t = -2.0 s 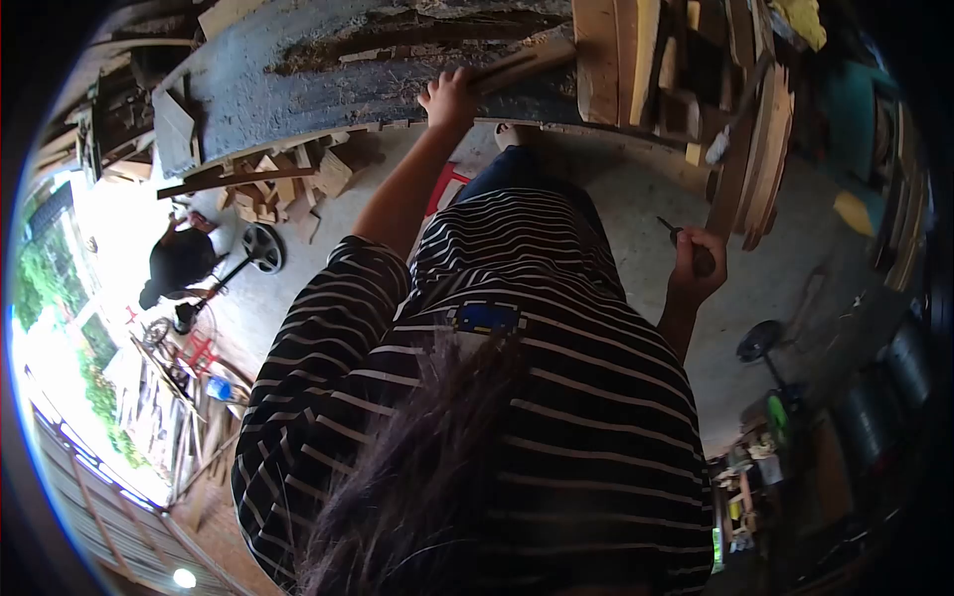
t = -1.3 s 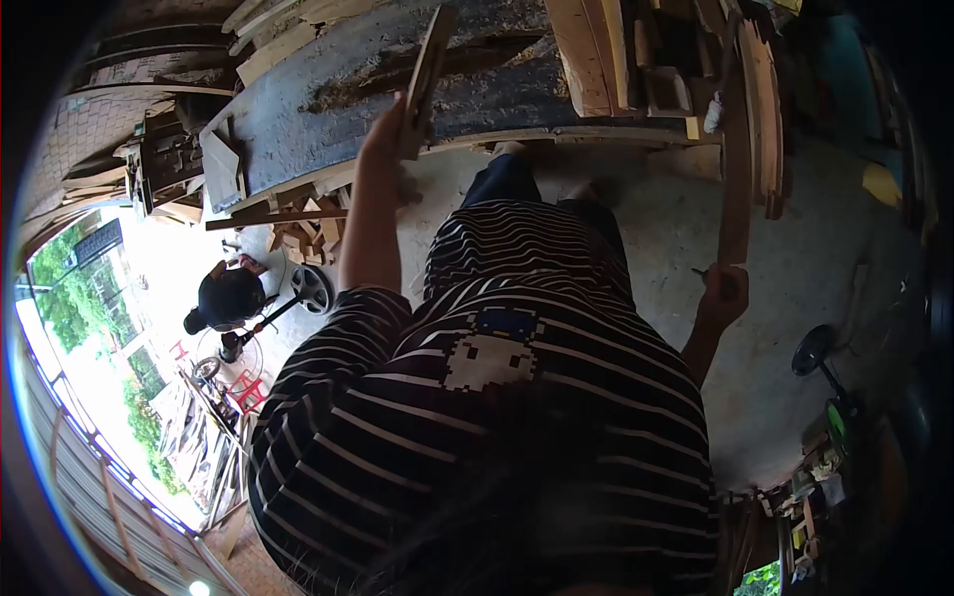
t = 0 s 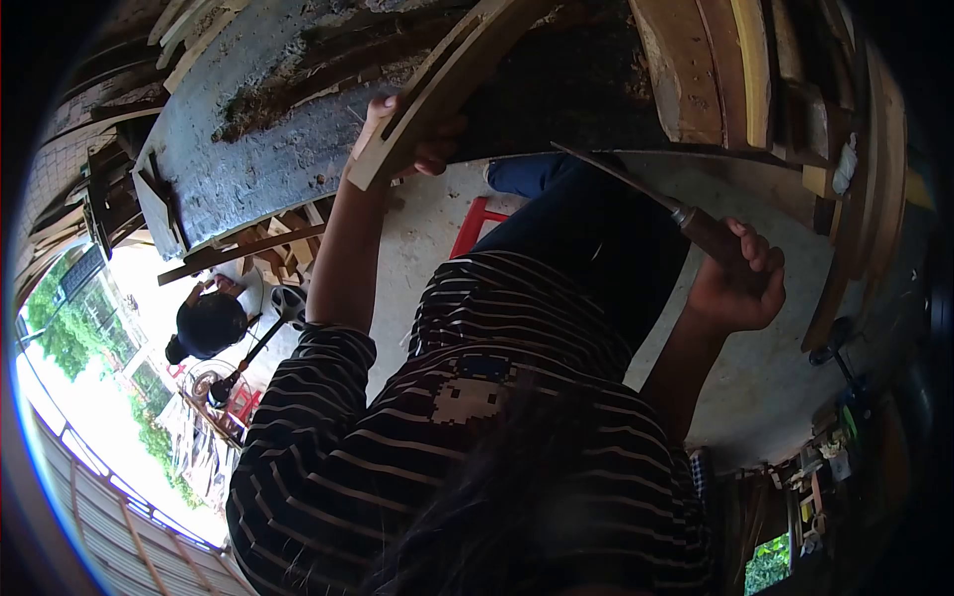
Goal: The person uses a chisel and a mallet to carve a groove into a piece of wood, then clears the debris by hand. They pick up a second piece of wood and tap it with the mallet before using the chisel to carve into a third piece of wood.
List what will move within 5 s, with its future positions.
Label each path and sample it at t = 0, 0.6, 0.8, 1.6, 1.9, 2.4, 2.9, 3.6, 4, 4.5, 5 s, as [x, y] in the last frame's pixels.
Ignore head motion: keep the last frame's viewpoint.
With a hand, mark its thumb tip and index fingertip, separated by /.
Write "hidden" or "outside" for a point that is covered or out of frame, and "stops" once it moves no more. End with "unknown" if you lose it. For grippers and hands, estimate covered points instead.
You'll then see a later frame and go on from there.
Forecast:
slotted wooden piece: [440, 77] [448, 83] [441, 87] [401, 98] [449, 121] [455, 115] [414, 160] [383, 109] [418, 56] [465, 49] [396, 232]
wooden-handled chisel: [692, 222] [627, 342] [616, 348] [370, 270] [330, 223] [364, 210] [426, 191] [443, 99] [488, 64] [533, 106] [460, 300]
left hand: [380, 92]/[461, 92] [407, 105]/[473, 95] [414, 111]/[473, 97] [410, 173]/[381, 139] [415, 176]/[412, 127] [431, 167]/[424, 126] [403, 188]/[388, 180] [492, 256]/[486, 256] [493, 234]/[487, 235] [492, 201]/[484, 199] [464, 197]/[466, 187]
right hand: [784, 274]/[769, 277] [698, 405]/[686, 406] [683, 409]/[670, 409] [446, 445]/[437, 457] [333, 354]/[279, 333] [395, 279]/[317, 265] [493, 190]/[449, 179] [532, 67]/[496, 16] [588, 55]/[581, 15] [596, 125]/[619, 105] [418, 281]/[434, 292]

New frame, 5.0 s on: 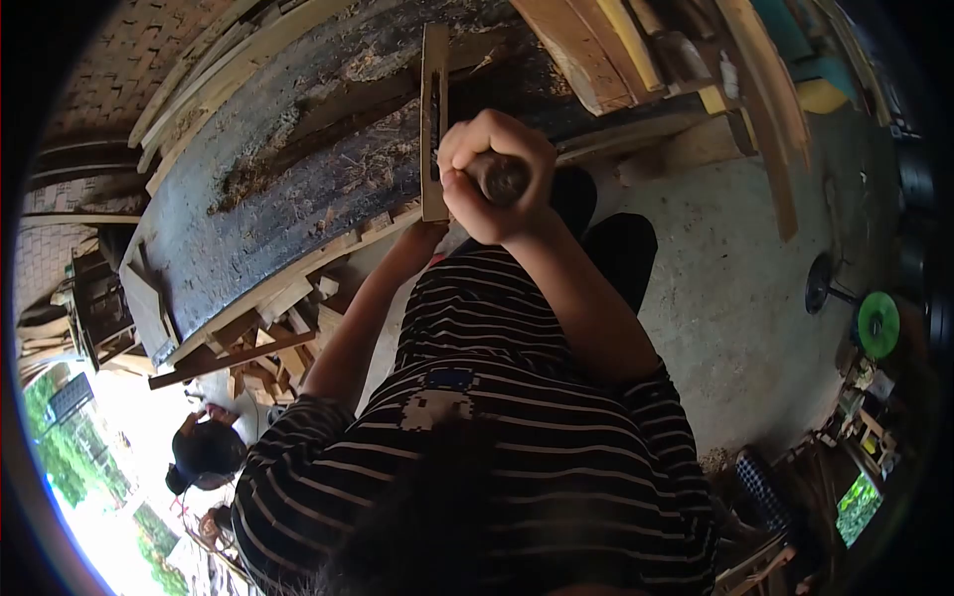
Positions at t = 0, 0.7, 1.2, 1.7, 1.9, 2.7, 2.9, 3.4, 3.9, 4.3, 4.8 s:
slotted wooden piece: [434, 119] [447, 128] [468, 137] [470, 134] [471, 135] [471, 139] [468, 139] [465, 136] [460, 137] [458, 138] [470, 139]
wooden-handled chisel: [484, 171] [435, 231] [461, 125] [449, 92] [438, 87] [456, 114] [424, 138] [418, 176] [404, 163] [408, 148] [426, 137]
left hand: [448, 226]/[447, 224] [434, 215]/[411, 175] [421, 183]/[408, 153] [424, 181]/[415, 143] [425, 181]/[415, 143] [429, 180]/[413, 146] [430, 179]/[413, 146] [432, 177]/[409, 148] [431, 180]/[409, 155] [433, 181]/[407, 159] [452, 210]/[426, 187]
right hand: [449, 166]/[464, 167] [469, 261]/[492, 253] [543, 117]/[562, 106] [504, 89]/[502, 67] [488, 72]/[485, 39] [482, 50]/[542, 22] [466, 88]/[533, 50] [418, 113]/[422, 103] [423, 81]/[444, 74] [442, 57]/[478, 47] [493, 86]/[529, 70]

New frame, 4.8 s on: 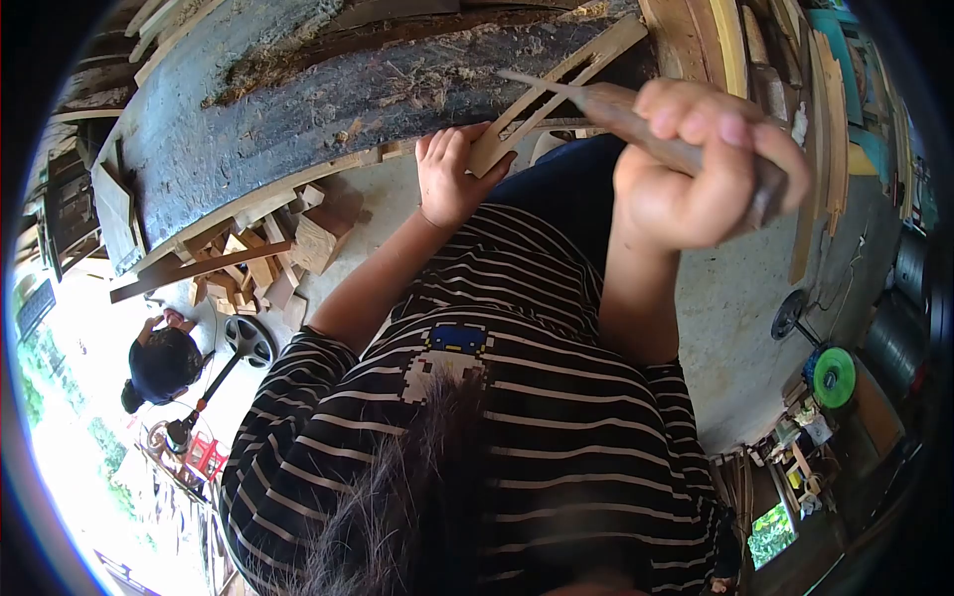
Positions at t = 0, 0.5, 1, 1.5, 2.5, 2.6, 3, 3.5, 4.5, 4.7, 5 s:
slotted wooden piece: [552, 89] [554, 89] [577, 50] [529, 75] [508, 85] [505, 86] [495, 90] [507, 86] stops
wooden-handled chisel: [611, 107] [664, 110] [635, 75] [633, 77] [561, 22] [557, 13] [492, 2] [508, 50] [515, 50] [512, 43] [575, 34]
left hand: [507, 157]/[487, 125] [504, 152]/[486, 119] [543, 186]/[537, 124] [568, 158]/[558, 114] [447, 127]/[425, 98] [446, 131]/[427, 99] [445, 130]/[423, 98] [466, 124]/[434, 94] [481, 105]/[461, 86] [474, 104]/[465, 87] [472, 107]/[465, 87]
right hand: [730, 112]/[767, 122] [755, 101]/[792, 117] [668, 48]/[691, 56] [710, 70]/[719, 60] [727, 22]/outside [711, 7]/outside outside outside [619, 8]/outside [565, 28]/[585, 7] [649, 17]/outside

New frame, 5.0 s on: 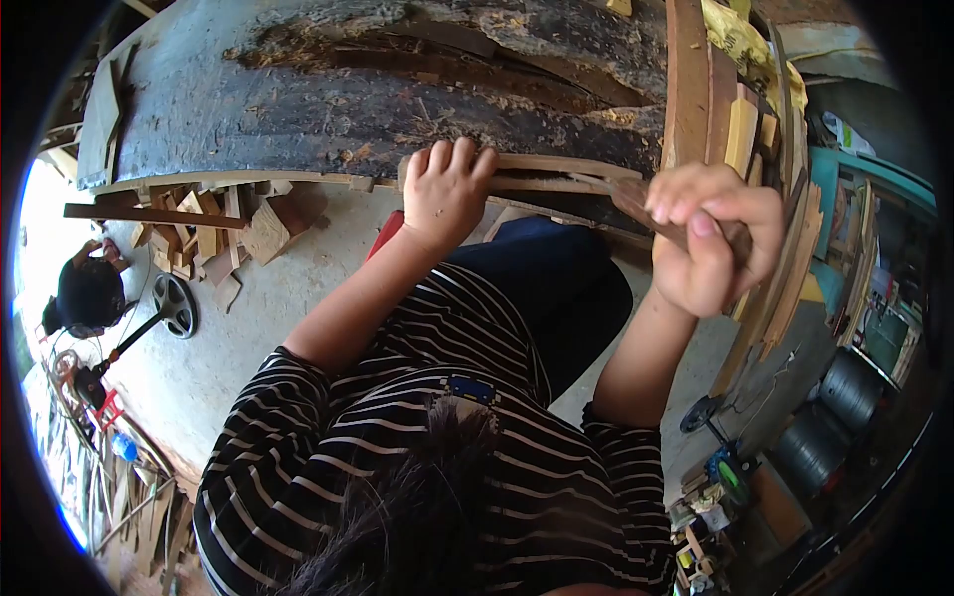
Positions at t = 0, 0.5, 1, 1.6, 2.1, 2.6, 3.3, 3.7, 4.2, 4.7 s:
slotted wooden piece: [529, 173] [528, 168] [542, 164] [546, 167] [545, 166] [546, 164] [546, 165] [557, 164] stops
wooden-handled chisel: [634, 198] [653, 198] [660, 191] [669, 198] [638, 191] [677, 175] [682, 239] [696, 242] [681, 203] [676, 198]
left hand: [482, 178]/[485, 158] [490, 177]/[489, 151] [501, 171]/[499, 135] [502, 172]/[508, 134] [504, 172]/[508, 136] [508, 170]/[508, 132] [512, 168]/[512, 130] [514, 169]/[512, 132] stops
right hand: [700, 212]/[718, 201] [741, 208]/[745, 189] [749, 196]/[748, 180] [777, 217]/[774, 196] [714, 177]/[716, 168] [744, 164]/[740, 148] [759, 253]/[765, 238] [790, 267]/[799, 257] [757, 199]/[766, 196] [727, 186]/[731, 190]

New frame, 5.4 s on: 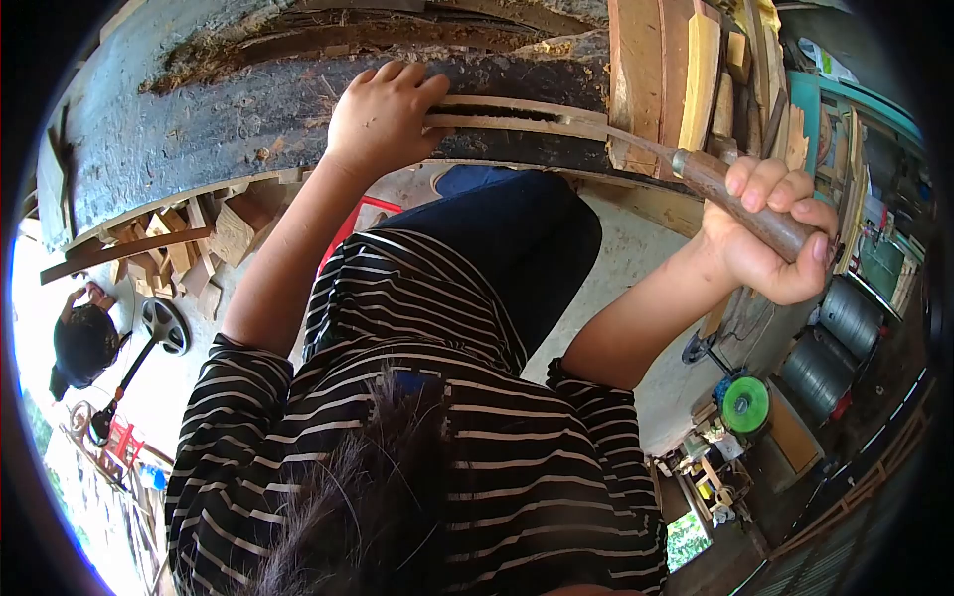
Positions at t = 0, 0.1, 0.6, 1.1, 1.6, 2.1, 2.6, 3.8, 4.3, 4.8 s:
wooden-handled chisel: [698, 170] [702, 170] [683, 164] [706, 169] [708, 158] [694, 146] [694, 145] [640, 138] [635, 130] [672, 143]
left hand: [442, 125]/[433, 90] [441, 124]/[433, 89] [446, 122]/[435, 89] [448, 122]/[435, 89] [448, 119]/[435, 87] [449, 120]/[436, 88] [448, 119]/[435, 85] [451, 119]/[440, 79] [451, 121]/[443, 84] [457, 124]/[452, 94]
right hand: [820, 248]/[808, 209] [824, 250]/[812, 209] [817, 203]/[809, 158] [847, 241]/[828, 217] [841, 224]/[823, 205] [842, 201]/[823, 180] [840, 201]/[821, 176] [765, 150]/[741, 123] [751, 119]/[736, 111] [799, 149]/[778, 146]

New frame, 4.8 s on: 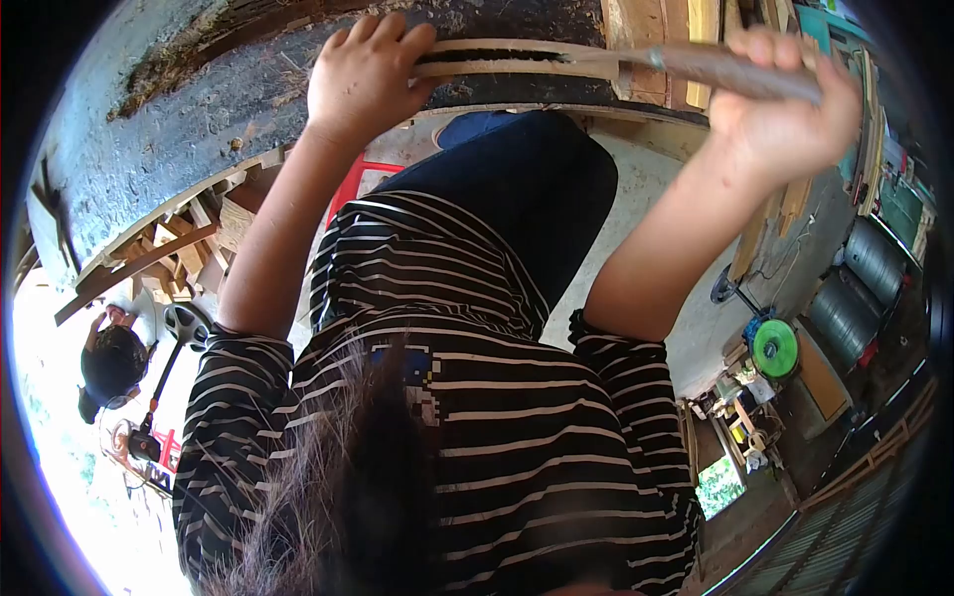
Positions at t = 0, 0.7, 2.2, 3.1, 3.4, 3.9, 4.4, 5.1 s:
slotted wooden piece: [484, 57] [480, 62] [442, 59] [409, 66] stops
wooden-handled chisel: [680, 61] [654, 153] [695, 193] [692, 184] [482, 287] [146, 118] [192, 98] [184, 111]
left hand: [433, 71]/[421, 40] [430, 87]/[428, 51] [402, 121]/[360, 73] [556, 254]/[563, 251] [520, 216]/[512, 192] [236, 28]/[216, 47] [284, 26]/[261, 42] [272, 43]/[257, 62]
right hand: [830, 69]/[805, 65] [753, 206]/[736, 206] [797, 263]/[800, 250] [850, 278]/[841, 267] [520, 492]/[674, 393] [585, 187]/[601, 170] [541, 188]/[544, 183] [533, 196]/[534, 193]

